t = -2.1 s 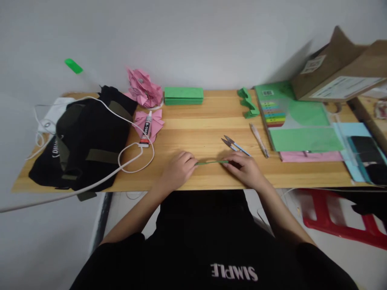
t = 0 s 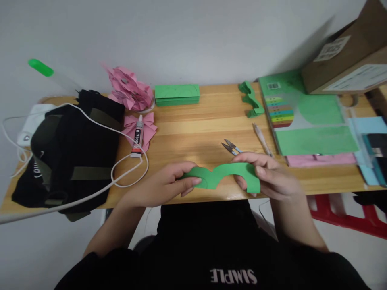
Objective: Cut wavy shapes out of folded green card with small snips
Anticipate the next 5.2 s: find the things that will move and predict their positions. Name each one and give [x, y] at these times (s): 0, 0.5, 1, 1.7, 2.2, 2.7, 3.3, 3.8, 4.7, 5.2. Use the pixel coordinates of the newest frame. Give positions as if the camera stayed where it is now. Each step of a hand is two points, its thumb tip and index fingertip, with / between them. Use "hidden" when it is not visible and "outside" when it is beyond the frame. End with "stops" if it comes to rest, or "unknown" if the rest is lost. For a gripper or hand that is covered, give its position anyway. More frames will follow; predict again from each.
folded green wavy card: [219, 172] [219, 166] [220, 157] [229, 144] [242, 143] [242, 145] [225, 137] [184, 42] hidden hidden
small blue-handled snips: [233, 148] [233, 148] [233, 148] [233, 148] [233, 148] [233, 148] [233, 148] [238, 153] [232, 69] [253, 78]
left hand: [203, 181]/[191, 189] [204, 175]/[196, 180] [206, 170]/[199, 176] [216, 160]/[214, 154] [207, 155]/[208, 173] [215, 165]/[206, 181] [222, 170]/[210, 182] [205, 96]/[191, 126] outside/[187, 63] [209, 31]/[186, 84]
right hand: [254, 168]/[234, 163] [263, 165]/[233, 157] [262, 149]/[237, 164] [221, 154]/[224, 177] [234, 150]/[234, 173] [233, 156]/[238, 179] [244, 139]/[240, 162] [244, 157]/[236, 154] [239, 59]/[207, 97] [266, 43]/[236, 117]

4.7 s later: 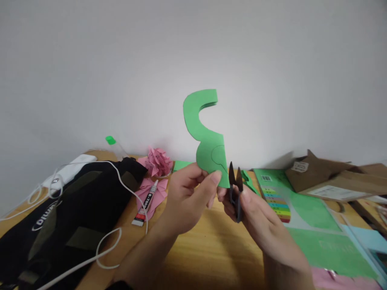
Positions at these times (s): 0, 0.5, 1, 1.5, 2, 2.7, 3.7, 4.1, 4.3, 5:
folded green wavy card: [204, 136] [215, 142] [220, 146] [221, 147] [222, 148] [225, 146] [224, 148] [224, 146] [224, 146] [251, 171]
small blue-handled snips: [236, 193] [247, 212] [250, 211] [250, 211] [249, 211] [246, 209] [249, 205] [249, 207] [250, 208] [295, 186]
left hand: [220, 172]/[213, 193] [226, 182]/[211, 204] [234, 186]/[221, 210] [235, 185]/[223, 209] [240, 186]/[224, 210] [242, 185]/[222, 208] [236, 190]/[231, 204] [235, 184]/[225, 203] [238, 185]/[226, 202] [253, 212]/[223, 219]
right hand: [240, 191]/[219, 201] [253, 200]/[240, 230] [253, 198]/[237, 229] [253, 198]/[239, 231] [254, 202]/[247, 237] [250, 199]/[242, 231] [247, 206]/[251, 241] [249, 199]/[252, 236] [250, 194]/[252, 232] [279, 180]/[265, 183]

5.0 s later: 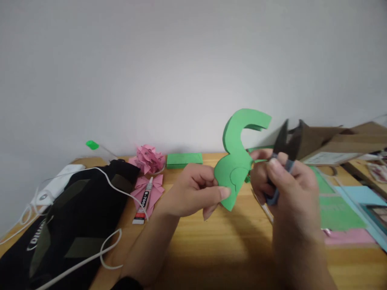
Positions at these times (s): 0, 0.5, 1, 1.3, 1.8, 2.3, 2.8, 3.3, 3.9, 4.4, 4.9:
folded green wavy card: [237, 151] [256, 152] [274, 151] [274, 153] [222, 127] [228, 134] [237, 139] [238, 170] [215, 230] [218, 229] [218, 212]
small blue-handled snips: [282, 160] [296, 161] [315, 174] [317, 177] [247, 169] [228, 181] [233, 175] [323, 157] [252, 232] [242, 234] [265, 216]
left hand: [242, 194]/[214, 206] [237, 182]/[220, 199] [249, 176]/[251, 190] [246, 174]/[247, 183] [205, 150]/[205, 161] [213, 156]/[213, 171] [219, 158]/[220, 176] [214, 182]/[205, 191] [200, 236]/[199, 231] [202, 232]/[203, 232] [206, 227]/[203, 240]
right hand: [267, 156]/[254, 161] [257, 158]/[262, 168] [266, 162]/[271, 174] [268, 163]/[274, 172] [244, 167]/[228, 175] [231, 167]/[218, 190] [236, 162]/[227, 186] [323, 139]/[275, 142] [235, 233]/[238, 238] [233, 232]/[230, 229] [244, 215]/[243, 212]

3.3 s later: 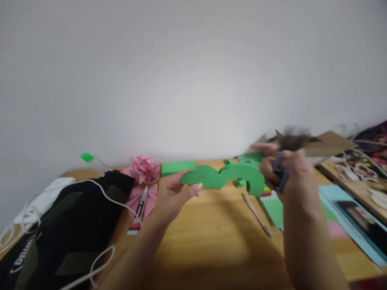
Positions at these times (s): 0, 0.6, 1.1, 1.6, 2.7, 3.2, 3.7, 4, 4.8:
folded green wavy card: [224, 175] [209, 234] [212, 234] [211, 216] [217, 201] [212, 195] stops
small blue-handled snips: [284, 161] [242, 232] [235, 237] [252, 216] [236, 216] [228, 237] [228, 234] [227, 234] [225, 232]
left hand: [205, 186]/[197, 194] [195, 242]/[194, 237] [197, 238]/[198, 238] [200, 232]/[198, 245] [215, 222]/[215, 238] [210, 216]/[211, 235] stops
right hand: [281, 148]/[252, 150] [227, 234]/[230, 240] [227, 235]/[224, 233] [235, 217]/[234, 215] [223, 221]/[224, 229] [224, 226]/[221, 246] [223, 220]/[225, 246] [223, 218]/[224, 246] [220, 220]/[227, 249]

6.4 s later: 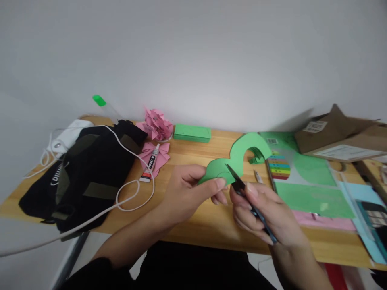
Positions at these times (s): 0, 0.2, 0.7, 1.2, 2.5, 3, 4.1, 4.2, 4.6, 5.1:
folded green wavy card: [237, 155] [241, 154] [245, 161] [250, 170] [229, 186] [229, 188] [237, 170] [239, 171] stops
small blue-handled snips: [249, 201] [251, 199] [253, 201] [254, 207] [248, 169] [236, 174] [248, 204] [247, 203] [246, 196] [244, 195]
left hand: [231, 181]/[224, 197] [233, 181]/[225, 195] [236, 187]/[225, 201] [234, 190]/[227, 206] [216, 195]/[205, 204] [218, 191]/[209, 199] [227, 167]/[218, 177] [230, 169]/[219, 179] [230, 175]/[222, 186] [232, 175]/[221, 185]
right hand: [245, 183]/[246, 210] [248, 180]/[250, 208] [250, 184]/[254, 215] [248, 192]/[257, 223] [232, 190]/[242, 188] [224, 187]/[248, 193] [242, 190]/[234, 209] [243, 186]/[232, 207] [243, 178]/[236, 209] [241, 178]/[239, 209]

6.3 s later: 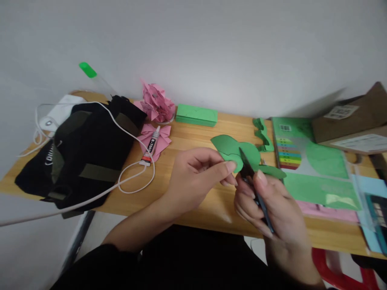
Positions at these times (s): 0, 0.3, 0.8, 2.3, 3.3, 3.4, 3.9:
folded green wavy card: [253, 162] [252, 162] [246, 157] [249, 158] [243, 161] [243, 161] [245, 166]
small blue-handled snips: [256, 187] [253, 187] [254, 191] [256, 187] [257, 192] [257, 193] [261, 199]
left hand: [247, 164]/[231, 175] [240, 166]/[230, 177] [234, 162]/[232, 175] [248, 166]/[236, 176] [245, 176]/[231, 186] [243, 176]/[232, 187] [239, 181]/[227, 194]
right hand: [256, 169]/[254, 203] [252, 169]/[244, 200] [254, 170]/[239, 199] [255, 168]/[246, 199] [254, 175]/[254, 208] [254, 177]/[259, 211] [257, 182]/[272, 217]

